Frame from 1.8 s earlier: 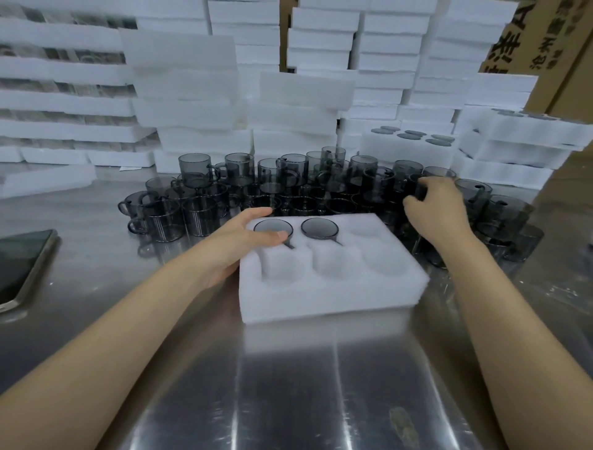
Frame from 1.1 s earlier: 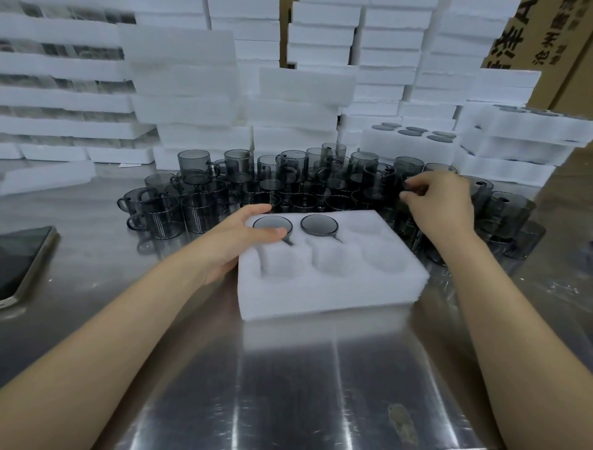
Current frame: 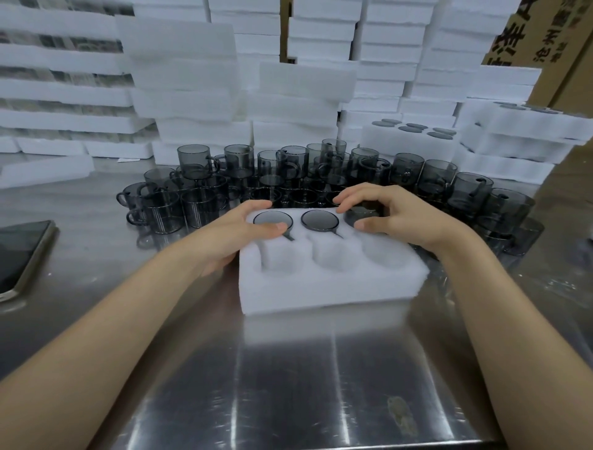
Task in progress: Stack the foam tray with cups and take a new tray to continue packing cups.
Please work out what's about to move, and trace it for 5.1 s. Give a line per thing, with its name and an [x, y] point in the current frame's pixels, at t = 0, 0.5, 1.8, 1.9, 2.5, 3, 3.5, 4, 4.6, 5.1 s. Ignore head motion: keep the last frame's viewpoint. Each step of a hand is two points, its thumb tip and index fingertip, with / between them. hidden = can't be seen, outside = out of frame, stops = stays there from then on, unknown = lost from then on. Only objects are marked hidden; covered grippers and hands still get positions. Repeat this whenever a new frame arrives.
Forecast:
smoked glass cup: hidden hidden [272, 171] [287, 181] [306, 194] [293, 187] [323, 177] [293, 225] [279, 246] [274, 258]
left hand: [288, 227]/[279, 203] [288, 225]/[277, 202] [244, 170]/[264, 167] [254, 174]/[274, 181] [269, 178]/[279, 156] [215, 202]/[237, 180] [209, 212]/[217, 186] [210, 217]/[208, 195] [209, 221]/[204, 201] [211, 220]/[202, 203]
right hand: [356, 227]/[338, 216] [350, 212]/[341, 199] [326, 197]/[325, 144] [306, 215]/[304, 150] [295, 219]/[328, 207] [299, 215]/[299, 211] [343, 160]/[316, 179] [282, 207]/[311, 227] [270, 253]/[257, 206] [253, 278]/[244, 231]

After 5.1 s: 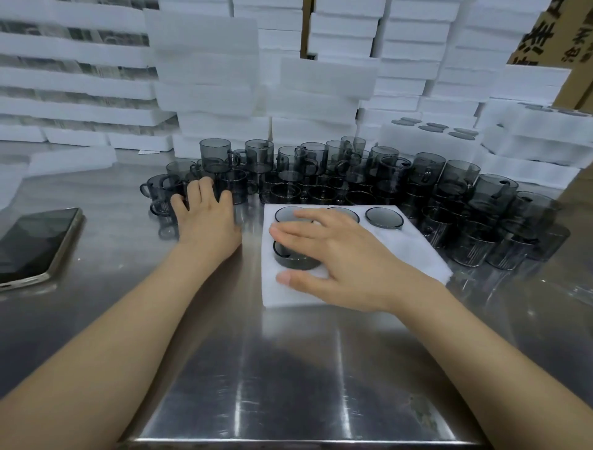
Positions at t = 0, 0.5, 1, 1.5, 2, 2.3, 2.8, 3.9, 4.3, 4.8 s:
smoked glass cup: hidden hidden [247, 196] [247, 186] [318, 182] [329, 192] [353, 232] [355, 250] stops
left hand: [231, 214]/[222, 196] [226, 215]/[220, 196] [258, 205]/[240, 174] [258, 198]/[251, 179] [307, 189]/[300, 145] [320, 195]/[317, 149] [270, 175]/[276, 150] [228, 205]/[220, 180] [219, 188]/[209, 158] [217, 176]/[221, 171]
right hand: [277, 271]/[267, 225] [285, 267]/[276, 218] [356, 175]/[338, 164] [351, 183]/[328, 179] [320, 209]/[329, 163] [310, 219]/[329, 160] [353, 219]/[337, 198] [344, 267]/[323, 235] stops

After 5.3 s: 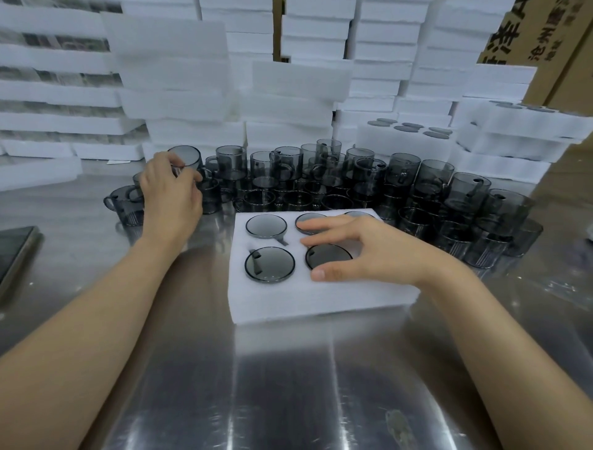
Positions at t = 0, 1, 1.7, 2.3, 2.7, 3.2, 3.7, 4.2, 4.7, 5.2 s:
white foam tray: [323, 266] [323, 266] [323, 266] [323, 266] [323, 266] [323, 266] [323, 263] [360, 194] [407, 102] [397, 109]
smoked glass cup: [360, 223] [360, 223] [360, 223] [360, 223] [360, 223] [360, 224] [359, 224] [400, 126] hidden hidden
smoked glass cup: [270, 264] [270, 264] [270, 264] [270, 264] [270, 264] [270, 264] [267, 266] [292, 209] hidden hidden
smoked glass cup: [328, 259] [328, 259] [328, 259] [328, 259] [328, 259] [328, 259] [327, 262] [365, 194] hidden hidden
smoked glass cup: [185, 163] [332, 188] [396, 158] [391, 221] [387, 247] [385, 254] [383, 259] [440, 168] hidden hidden
left hand: [184, 185]/[191, 178] [306, 196]/[309, 200] [243, 187]/[255, 170] [242, 193]/[260, 181] [239, 195]/[262, 190] [239, 193]/[255, 186] [235, 204]/[251, 200] [239, 190]/[251, 194] [255, 194]/[275, 202] [256, 196]/[275, 206]
right hand: [312, 277]/[294, 244] [318, 215]/[316, 190] [369, 184]/[374, 172] [385, 223]/[370, 223] [369, 273]/[374, 270] [326, 217]/[324, 201] [365, 252]/[360, 252] [447, 162]/[440, 125] [442, 104]/[443, 101] [412, 113]/[430, 96]

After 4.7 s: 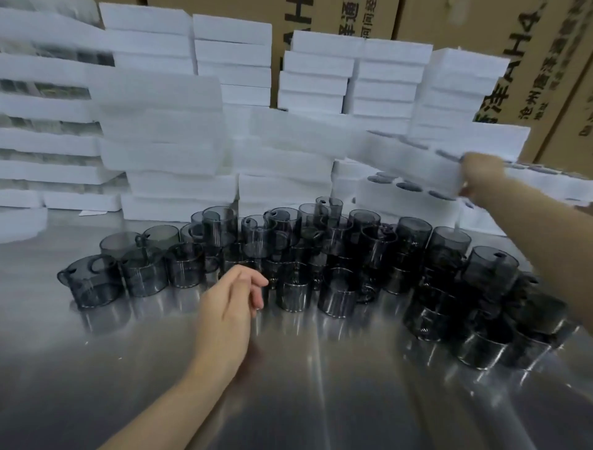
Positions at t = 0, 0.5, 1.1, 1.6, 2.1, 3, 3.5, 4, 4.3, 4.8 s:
white foam tray: [412, 162] [401, 169] [415, 176] stops
white foam tray: [304, 128] [304, 128] [304, 128] [283, 99] [283, 399] [303, 428] [345, 381] [348, 386] stops
smoked glass cup: hidden hidden hidden hidden hidden [427, 319] [354, 239] [266, 302] [265, 315] [266, 321]
left hand: [246, 275]/[269, 286] [247, 278]/[270, 290] [251, 278]/[273, 291] [247, 273]/[270, 290] [195, 287]/[207, 281] [231, 354]/[231, 341] [260, 304]/[262, 315] [236, 286]/[255, 290] [232, 278]/[263, 293] [247, 286]/[272, 290]
right hand: [450, 167]/[451, 164] [418, 174]/[436, 157] [361, 147]/[364, 109] [312, 125]/[317, 93] outside/[347, 449] [435, 324]/[410, 298] [376, 217]/[378, 194] [303, 312]/[279, 333] [291, 315]/[280, 340] [282, 309]/[261, 305]

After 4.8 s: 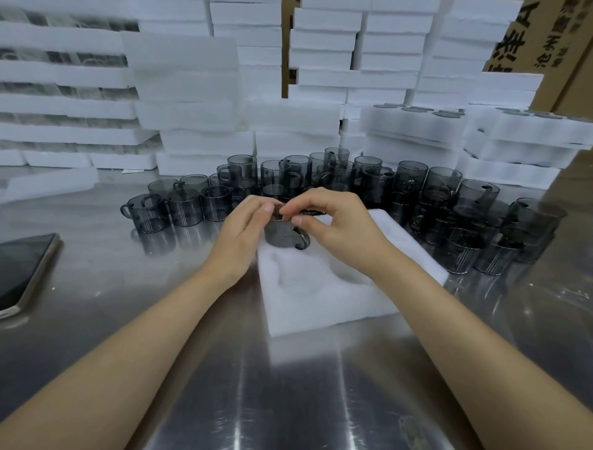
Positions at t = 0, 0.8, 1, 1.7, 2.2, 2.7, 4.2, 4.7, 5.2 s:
smoked glass cup: hidden hidden hidden [344, 198] [335, 221] [342, 194] [328, 229] stops
smoked glass cup: hidden hidden hidden hidden hidden hidden hidden [424, 223] [423, 198]
left hand: [268, 202]/[288, 208] [275, 222]/[292, 216] [275, 223]/[292, 219] [282, 222]/[293, 221] stops
right hand: [295, 217]/[280, 210] [369, 198]/[345, 192] [442, 224]/[435, 212] [366, 199]/[347, 177] [333, 210]/[326, 202] [348, 192]/[348, 200] [320, 231]/[309, 220] [423, 225]/[426, 213] [423, 156]/[429, 208]

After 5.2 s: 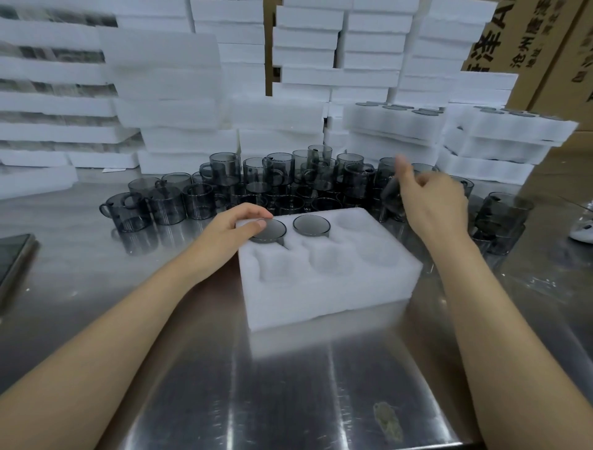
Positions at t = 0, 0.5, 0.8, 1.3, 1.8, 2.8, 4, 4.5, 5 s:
smoked glass cup: [400, 193] [358, 199] [351, 208] [349, 220] [348, 221] [352, 223] stops
smoked glass cup: hidden hidden hidden hidden hidden [408, 221] [284, 258] [273, 255] [272, 270]
left hand: [266, 219]/[276, 216] [265, 220]/[275, 217] [265, 220]/[276, 217] [265, 220]/[276, 218] [265, 219]/[276, 217] [265, 219]/[277, 217] [270, 223]/[276, 218] [254, 232]/[276, 221] [263, 220]/[275, 218]
right hand: [399, 152]/[407, 203] [341, 193]/[364, 174] [334, 205]/[338, 180] [333, 211]/[334, 185] [328, 215]/[348, 199] [411, 219]/[401, 196] [248, 231]/[283, 221] [246, 258]/[268, 240] [238, 283]/[247, 232]

